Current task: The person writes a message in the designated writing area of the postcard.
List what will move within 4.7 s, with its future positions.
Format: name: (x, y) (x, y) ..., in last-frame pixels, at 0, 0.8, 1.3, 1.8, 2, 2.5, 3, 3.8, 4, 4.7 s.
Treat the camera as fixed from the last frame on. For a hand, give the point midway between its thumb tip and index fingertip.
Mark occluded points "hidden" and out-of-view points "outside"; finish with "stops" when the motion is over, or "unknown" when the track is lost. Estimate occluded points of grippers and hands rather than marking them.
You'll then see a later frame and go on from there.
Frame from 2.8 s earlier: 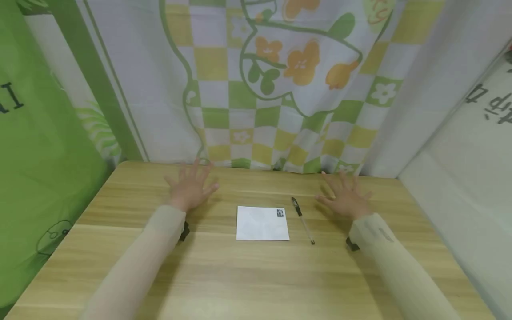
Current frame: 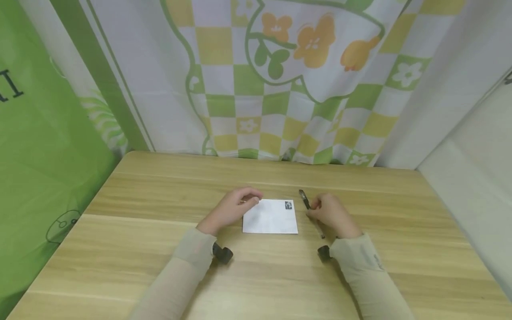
clear pen with black grip: (312, 214) (307, 210) (294, 208) (283, 209) (282, 210) (280, 208) (276, 210) (287, 202) (288, 200) (293, 196)
clear pen cap with black clip: (302, 195) (293, 193) (279, 194) (267, 198) (267, 199) (264, 198) (258, 193) (262, 192) (263, 192) (266, 194)
right hand: (312, 211) (308, 210) (298, 209) (287, 211) (286, 211) (284, 208) (288, 206) (281, 203) (284, 201) (284, 196)

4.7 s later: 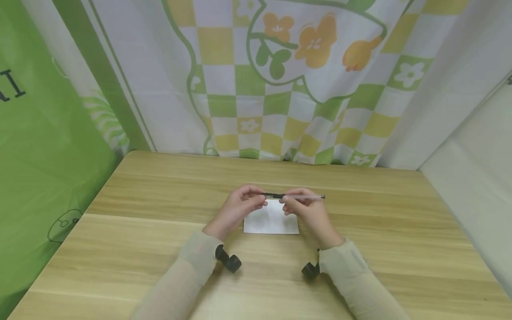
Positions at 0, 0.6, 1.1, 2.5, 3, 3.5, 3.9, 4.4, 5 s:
clear pen with black grip: (294, 196) (294, 197) (293, 199) (294, 202) (299, 202) (311, 196) stops
clear pen cap with black clip: (267, 195) (268, 197) (268, 200) (268, 203) (265, 205) (253, 193) (245, 185) (230, 178) (216, 175)
left hand: (268, 195) (269, 197) (267, 201) (265, 204) (262, 206) (251, 196) (245, 188) (231, 180) (217, 178)
right hand: (285, 196) (287, 196) (286, 199) (287, 203) (292, 203) (300, 196) (302, 191) stops

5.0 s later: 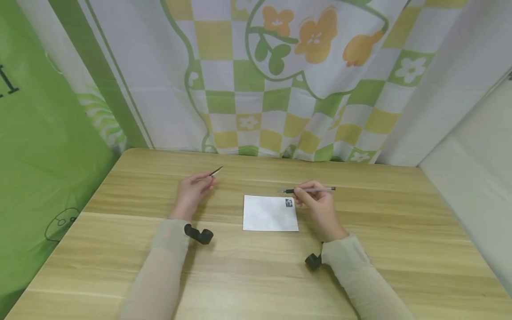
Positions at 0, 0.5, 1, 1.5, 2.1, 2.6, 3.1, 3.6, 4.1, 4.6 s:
clear pen with black grip: (309, 190) (306, 192) (305, 192) (304, 192) (303, 193) (303, 193) (302, 193) (302, 193) (302, 194) (297, 196)
clear pen cap with black clip: (214, 172) (206, 175) (201, 179) (201, 179) (205, 184) stops
left hand: (216, 175) (208, 178) (204, 181) (203, 182) (202, 183) (211, 177) (226, 180) (237, 184) (245, 193) (250, 206)
right hand: (298, 188) (295, 190) (294, 191) (294, 191) (294, 193) (293, 193) (294, 192) (293, 192) (293, 193) (288, 195)

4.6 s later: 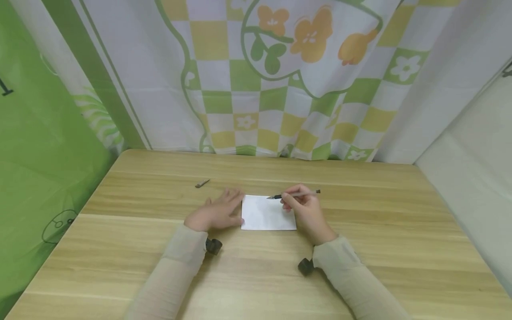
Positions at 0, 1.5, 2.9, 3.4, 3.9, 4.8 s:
clear pen with black grip: (294, 195) (271, 185) (267, 190) stops
right hand: (286, 194) (261, 184) (261, 193) stops

